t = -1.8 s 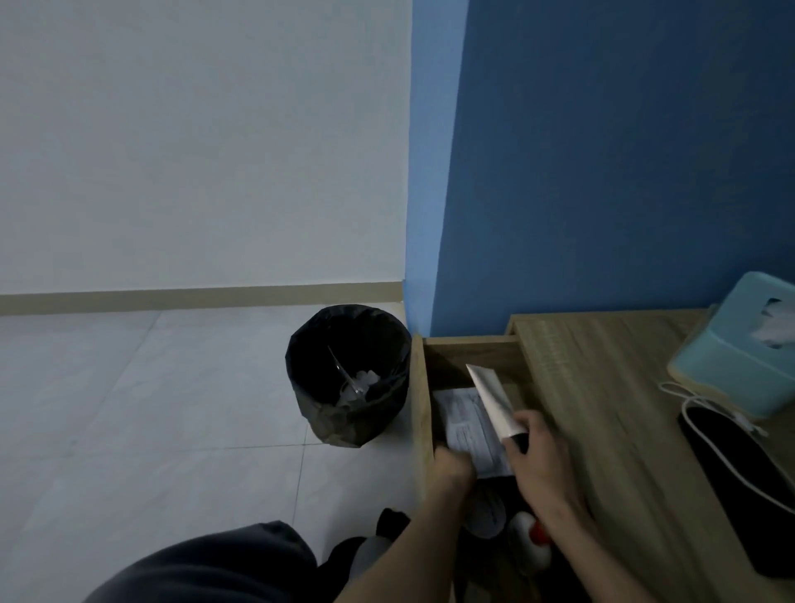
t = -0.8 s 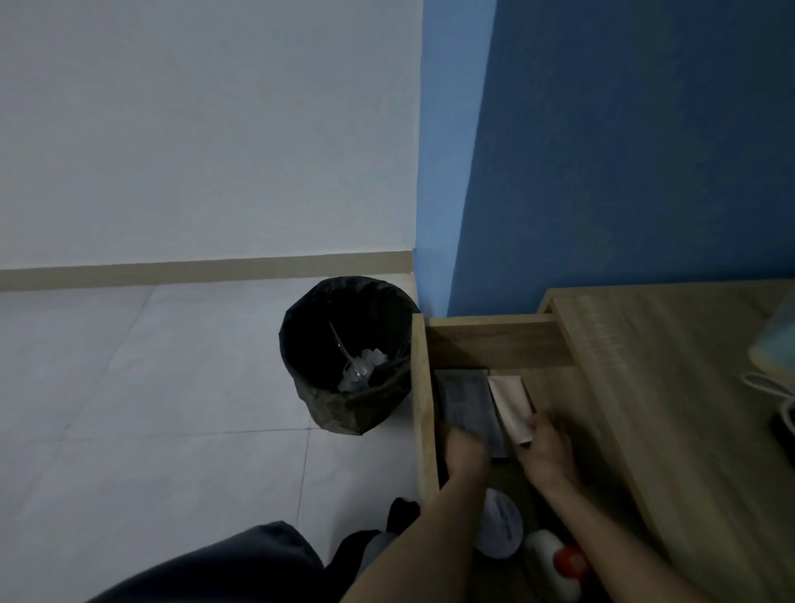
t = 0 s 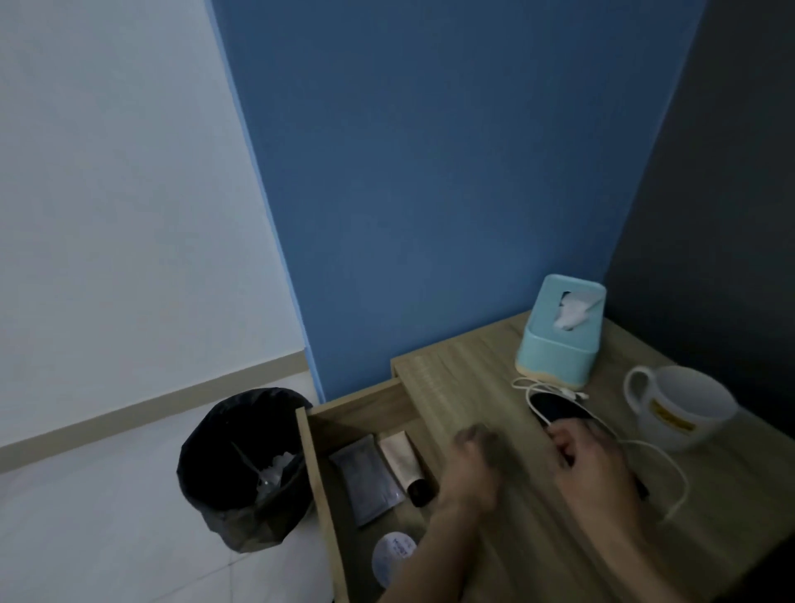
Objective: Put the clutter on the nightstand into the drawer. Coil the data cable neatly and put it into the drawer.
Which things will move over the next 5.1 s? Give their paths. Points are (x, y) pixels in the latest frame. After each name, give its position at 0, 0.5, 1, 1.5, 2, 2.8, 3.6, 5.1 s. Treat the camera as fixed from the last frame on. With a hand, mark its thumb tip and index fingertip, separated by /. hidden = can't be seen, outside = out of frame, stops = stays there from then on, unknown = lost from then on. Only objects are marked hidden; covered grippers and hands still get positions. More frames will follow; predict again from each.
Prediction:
long black pouch: (566, 420) (576, 440) (560, 474) (494, 500) (390, 477) (360, 477) (368, 488) hidden
white USB data cable: (596, 423) (596, 423) (596, 423) (596, 423) (596, 423) (596, 423) (596, 423) outside
left hand: (494, 458)/(499, 434) (522, 497)/(535, 452) (520, 505)/(505, 443) (424, 488)/(422, 445) (369, 493)/(338, 445) (347, 507)/(316, 459) (360, 503)/(335, 464) unknown
right hand: (555, 466)/(551, 447) (580, 478)/(589, 442) (546, 505)/(565, 424) (477, 531)/(493, 467) (380, 510)/(403, 461) (366, 486)/(383, 462) (500, 457)/(522, 442) unknown

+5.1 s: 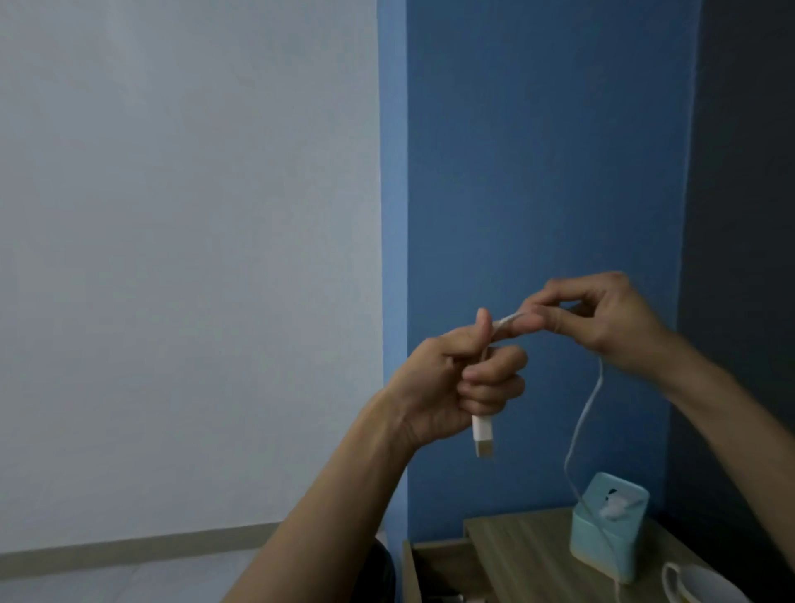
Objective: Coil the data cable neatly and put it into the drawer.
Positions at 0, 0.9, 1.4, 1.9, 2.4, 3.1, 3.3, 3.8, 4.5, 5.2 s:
white USB data cable: (594, 385) (528, 325) (506, 327) (471, 331) (523, 316) (514, 339) (489, 328) (485, 330) (499, 343) (454, 321)
left hand: (504, 317)/(557, 325) (532, 356)/(602, 319) (516, 347)/(576, 263) (472, 337)/(513, 269) (524, 323)/(570, 357) (519, 375)/(575, 309) (501, 356)/(550, 290) (487, 349)/(530, 325) (522, 375)/(564, 357) (469, 314)/(500, 278)
right hand: (516, 307)/(518, 321) (495, 273)/(496, 302) (555, 334)/(568, 357) (478, 389)/(495, 409) (506, 296)/(507, 309) (508, 294)/(504, 321) (479, 342)/(492, 385) (491, 371)/(510, 403) (500, 298)/(487, 309) (462, 383)/(447, 411)

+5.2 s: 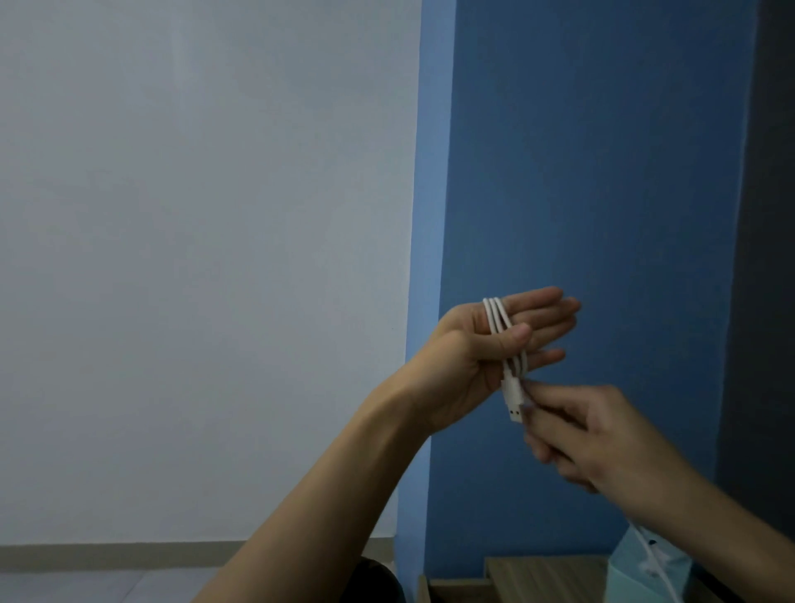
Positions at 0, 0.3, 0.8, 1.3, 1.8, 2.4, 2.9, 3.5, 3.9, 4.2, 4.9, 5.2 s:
white USB data cable: (507, 342) (523, 348) (559, 389) (522, 345) (506, 348) (523, 398) (503, 353) (522, 388) (517, 375) (488, 351) (532, 369) (534, 357)
left hand: (530, 334)/(562, 299) (536, 366)/(573, 348) (582, 412)/(653, 415) (536, 330)/(584, 309) (514, 365)/(539, 360) (547, 416)/(602, 423) (529, 354)/(561, 319) (545, 404)/(572, 419) (536, 365)/(577, 370) (517, 341)/(552, 326) (545, 393)/(565, 407) (556, 370)/(592, 379)
right hand: (518, 408)/(504, 437) (558, 425)/(557, 447) (565, 322)/(555, 330) (515, 388)/(511, 430) (522, 397)/(534, 425) (538, 332)/(534, 345) (506, 400)/(499, 428) (540, 360)/(539, 365) (524, 352)/(514, 384) (513, 412)/(498, 438) (553, 381)/(554, 358) (578, 349)/(565, 356)

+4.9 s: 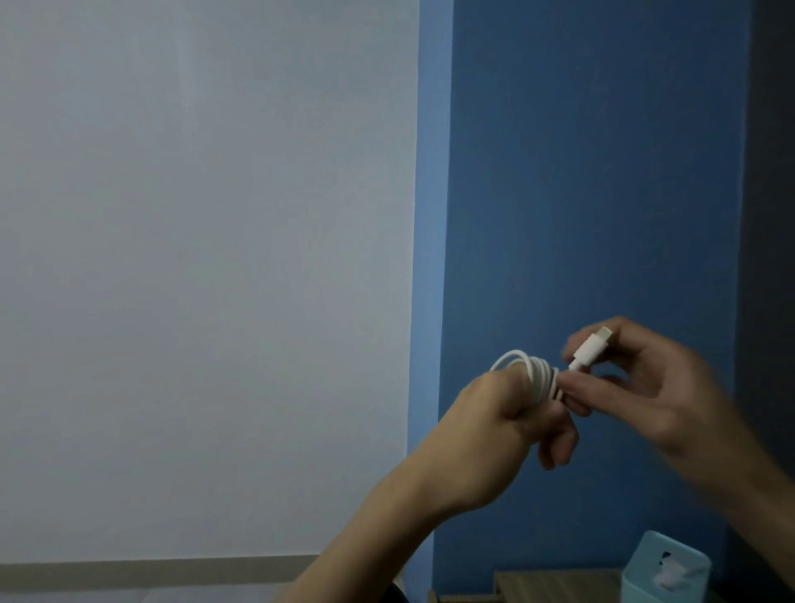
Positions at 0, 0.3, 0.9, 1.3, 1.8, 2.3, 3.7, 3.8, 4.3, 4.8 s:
white USB data cable: (537, 377) (539, 364) (490, 348) (537, 379) (538, 389) (536, 355) (510, 368) (507, 369) (493, 369) (500, 385)
left hand: (551, 401)/(572, 415) (562, 378)/(598, 386) (522, 364)/(533, 375) (550, 400)/(568, 415) (539, 309)/(555, 434) (513, 308)/(535, 389) (519, 374)/(522, 352) (513, 366)/(511, 359) (448, 363)/(460, 350) (494, 370)/(493, 373)
right hand: (559, 388)/(558, 365) (582, 355)/(570, 362) (654, 288)/(615, 334) (580, 413)/(501, 362) (579, 372)/(523, 351) (547, 351)/(513, 331) (533, 340)/(522, 383) (525, 344)/(510, 381) (496, 368)/(501, 400) (518, 358)/(516, 400)

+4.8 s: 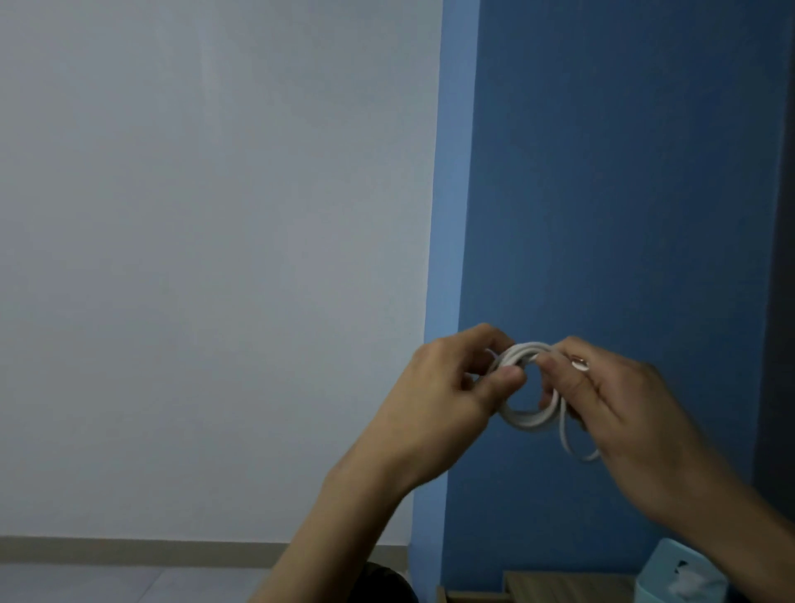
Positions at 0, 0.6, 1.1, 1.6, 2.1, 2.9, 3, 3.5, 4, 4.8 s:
white USB data cable: (529, 383) (534, 381) (518, 391) (510, 370) (528, 361) (529, 357) (529, 357) (536, 344) (541, 349) (544, 366)
left hand: (523, 368)/(520, 370) (522, 377)/(505, 393) (533, 353)/(551, 335) (501, 324)/(517, 341) (515, 313)/(528, 334) (510, 307)/(528, 328) stops
right hand: (551, 355)/(546, 398) (548, 360)/(560, 397) (523, 365)/(521, 376) (584, 376)/(555, 394) (571, 418)/(553, 393) (576, 460)/(530, 395) (583, 476)/(520, 407) (564, 376)/(577, 351) (541, 363)/(558, 367) (591, 384)/(554, 371)

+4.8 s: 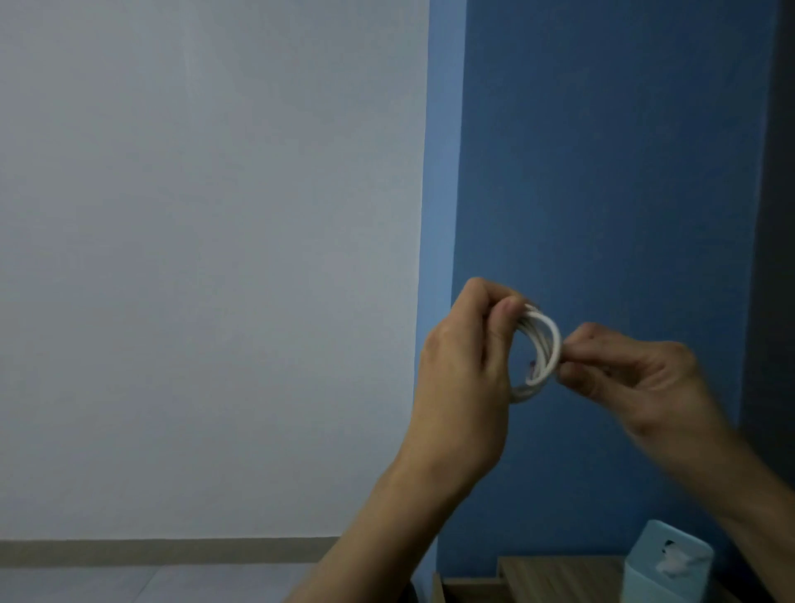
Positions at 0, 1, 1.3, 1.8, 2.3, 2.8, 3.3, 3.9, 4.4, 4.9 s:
white USB data cable: (535, 352) (559, 338) (523, 328) (485, 340) (492, 350) (505, 351) (527, 370) (531, 375) (510, 383) (493, 379)
left hand: (506, 293)/(523, 318) (532, 298)/(565, 312) (497, 278)/(529, 295) (461, 293)/(479, 312) (479, 297)/(501, 317) (499, 301)/(522, 316) (518, 328)/(538, 335) (490, 355)/(503, 347) (474, 442)/(494, 366) (498, 415)/(460, 355)
right hand: (582, 369)/(545, 357) (538, 361)/(572, 335) (555, 356)/(524, 346) (645, 367)/(574, 362) (591, 418)/(533, 405) (544, 391)/(538, 379) (515, 410)/(544, 351) (548, 382)/(519, 377) (518, 369)/(492, 362) (487, 361)/(480, 385)

